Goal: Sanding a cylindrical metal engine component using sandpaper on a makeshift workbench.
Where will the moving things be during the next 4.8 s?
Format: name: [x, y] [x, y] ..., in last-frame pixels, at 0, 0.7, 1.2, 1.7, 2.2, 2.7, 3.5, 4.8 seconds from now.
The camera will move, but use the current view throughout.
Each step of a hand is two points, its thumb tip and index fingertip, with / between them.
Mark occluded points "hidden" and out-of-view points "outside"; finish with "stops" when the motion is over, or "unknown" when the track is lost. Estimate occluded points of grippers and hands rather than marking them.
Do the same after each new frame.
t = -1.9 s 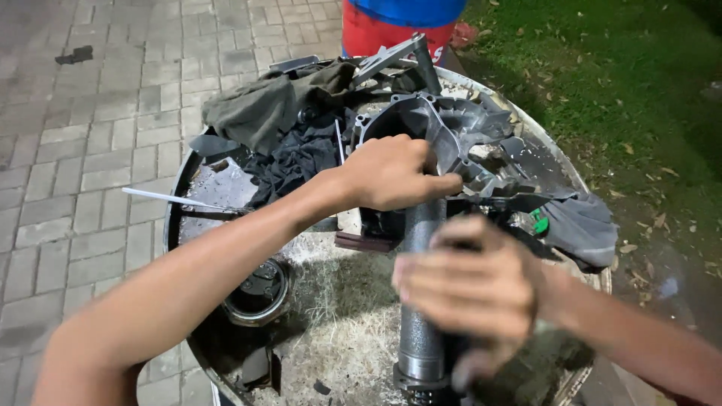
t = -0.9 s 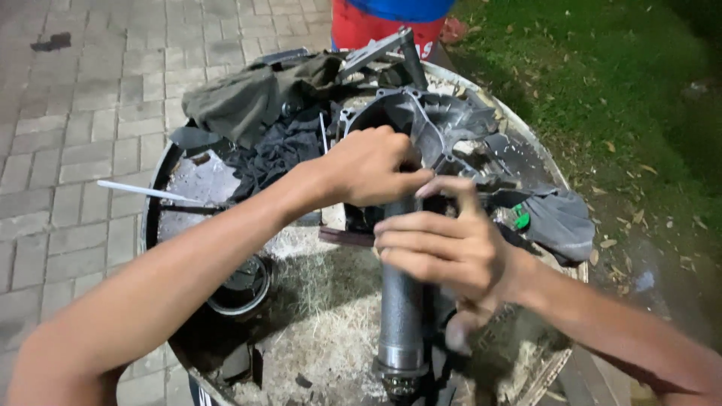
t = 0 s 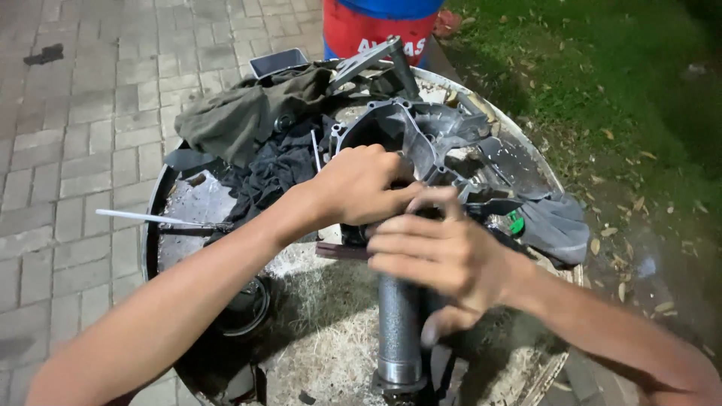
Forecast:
dark metal cylindrical engine component: [398, 288] [398, 271] [401, 288] [400, 291] [402, 289] [404, 291] [410, 292] [366, 227]
small piece of sandpaper: hidden hidden hidden [399, 266] [465, 206] [475, 148] hidden hidden
left hand: [425, 186]/[385, 196] [428, 187]/[376, 192] [423, 184]/[388, 191] [421, 186]/[384, 192] [432, 194]/[396, 199] [418, 188]/[375, 201] [473, 170]/[415, 210] [381, 69]/[407, 146]
right hand: [422, 342]/[372, 269] outside/[387, 345] [418, 358]/[379, 261] [413, 304]/[385, 270] [487, 212]/[462, 204] [477, 161]/[493, 143] [406, 301]/[409, 281] [389, 224]/[366, 209]

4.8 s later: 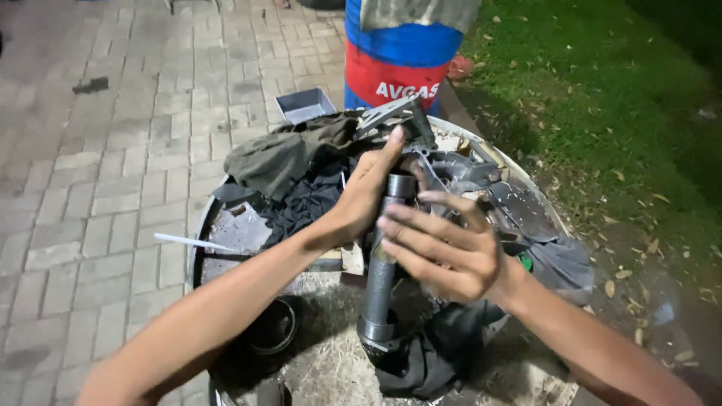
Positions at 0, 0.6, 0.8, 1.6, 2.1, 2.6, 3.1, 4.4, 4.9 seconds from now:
dark metal cylindrical engine component: [382, 262] [379, 263] [379, 262] [379, 246] [371, 249] stops
small piece of sandpaper: hidden hidden hidden hidden [385, 246] hidden hidden hidden [393, 263]
left hand: [399, 132]/[419, 192] [408, 144]/[392, 180] [405, 154]/[408, 196] [406, 141]/[405, 202] [401, 149]/[395, 200] [399, 152]/[398, 196] [399, 153]/[398, 195] [399, 155]/[402, 197] [405, 158]/[389, 199]
right hand: [404, 261]/[384, 247] [403, 305]/[376, 254] [398, 314]/[368, 271] [382, 339]/[367, 313] [404, 279]/[376, 252] [380, 328]/[360, 302] [380, 326]/[365, 303] [387, 310]/[365, 289] [400, 263]/[390, 258]

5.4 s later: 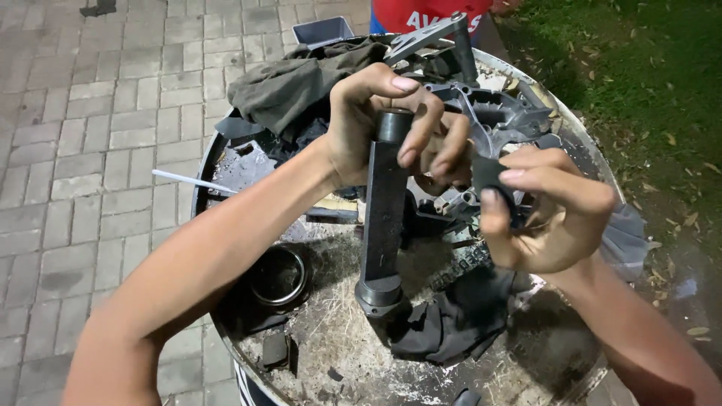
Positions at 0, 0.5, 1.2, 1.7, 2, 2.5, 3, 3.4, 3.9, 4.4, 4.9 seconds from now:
dark metal cylindrical engine component: [386, 211] [388, 210] [394, 212] [403, 219] [401, 219] [399, 216] stops
small piece of sandpaper: [490, 180] [478, 185] [438, 189] [442, 164] [413, 167] [405, 161] stops
left hand: [406, 86]/[404, 157] [407, 71]/[413, 137] [419, 111]/[499, 117] [428, 117]/[499, 125] [424, 113]/[460, 149] [416, 112]/[455, 145] [413, 108]/[463, 137] [414, 110]/[467, 140] [413, 104]/[468, 137] stops
right hand: [493, 199]/[501, 176] [475, 190]/[492, 166] [439, 193]/[438, 186] [425, 175]/[435, 166] [425, 181]/[413, 179] [424, 180]/[415, 167] [416, 187]/[408, 176] [408, 196]/[404, 182] [413, 186]/[405, 176] [408, 194]/[401, 178] [417, 182]/[410, 174]

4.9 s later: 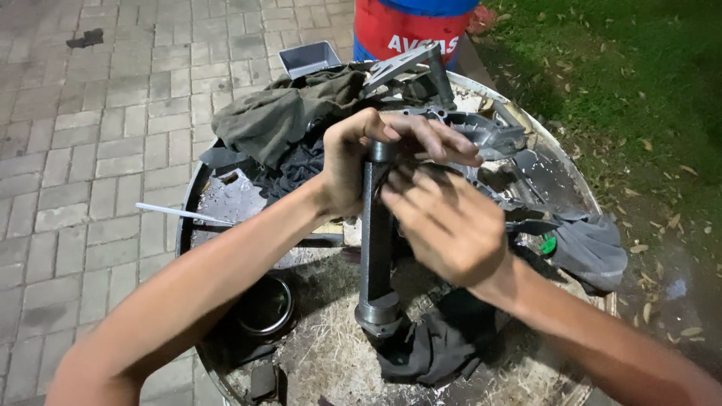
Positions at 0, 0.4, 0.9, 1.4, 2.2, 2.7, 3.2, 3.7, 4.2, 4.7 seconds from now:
small piece of sandpaper: [385, 183] [382, 186] [385, 183] [384, 186] [386, 197] [381, 199] [390, 230] [412, 186] [418, 195] [413, 199]
left hand: [388, 135]/[440, 160] [385, 137]/[440, 159] [389, 136]/[440, 159] [387, 137]/[441, 161] [388, 137]/[445, 160] [385, 139]/[441, 159] [384, 138]/[444, 158] [383, 142]/[448, 154] [380, 134]/[457, 151] [398, 141]/[408, 147]
right hand: [399, 204]/[391, 197] [395, 220]/[386, 204] [398, 220]/[394, 196] [399, 222]/[390, 202] [396, 209]/[393, 200] [390, 223]/[381, 216] [393, 245]/[393, 225] [426, 186]/[417, 180] [431, 205]/[425, 193] [420, 199]/[417, 194]

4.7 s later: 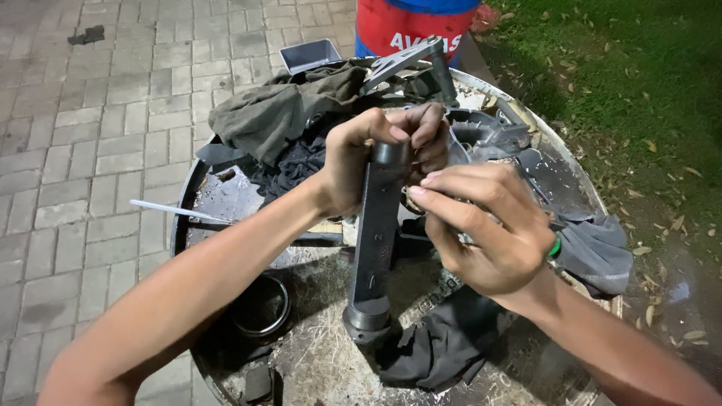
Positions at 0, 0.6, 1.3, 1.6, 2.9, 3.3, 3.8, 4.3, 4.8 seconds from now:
small piece of sandpaper: [413, 197] [395, 208] [379, 245] [382, 232] [382, 249] [371, 267] [372, 266] [380, 257] [376, 257]
left hand: [398, 137]/[409, 143] [389, 128]/[399, 146] [393, 124]/[400, 148] [394, 122]/[398, 148] [403, 130]/[407, 157] stops
right hand: [420, 198]/[417, 192] [372, 240]/[375, 239] [357, 276]/[371, 277] [354, 281]/[365, 276] [376, 285]/[373, 286] [375, 309]/[366, 304] [364, 307]/[364, 304] [378, 290]/[367, 282] [371, 291]/[381, 292]

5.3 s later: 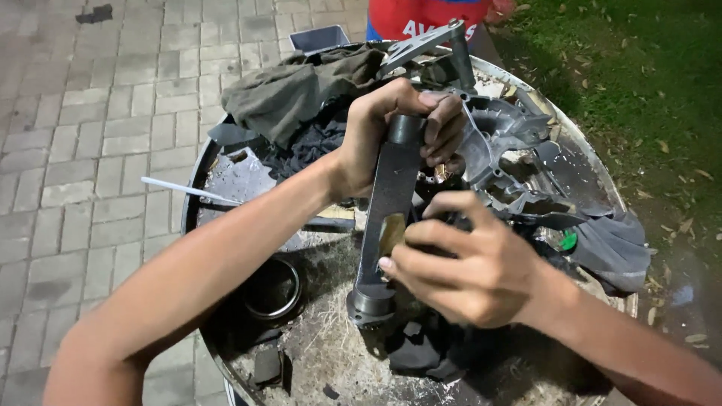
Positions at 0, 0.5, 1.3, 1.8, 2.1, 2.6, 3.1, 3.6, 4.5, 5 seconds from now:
small piece of sandpaper: [391, 235] [391, 236] [380, 248] [381, 242] [383, 238] [405, 230] [397, 237] [379, 277] [384, 265] [379, 268]
right hand: [386, 269]/[392, 276] [384, 270]/[391, 278] [378, 283]/[382, 287] [380, 274]/[380, 278] [382, 269]/[388, 275] [425, 249]/[405, 239] [413, 241]/[405, 241] [377, 283]/[386, 292] [384, 276]/[381, 273] [382, 283]/[378, 273]

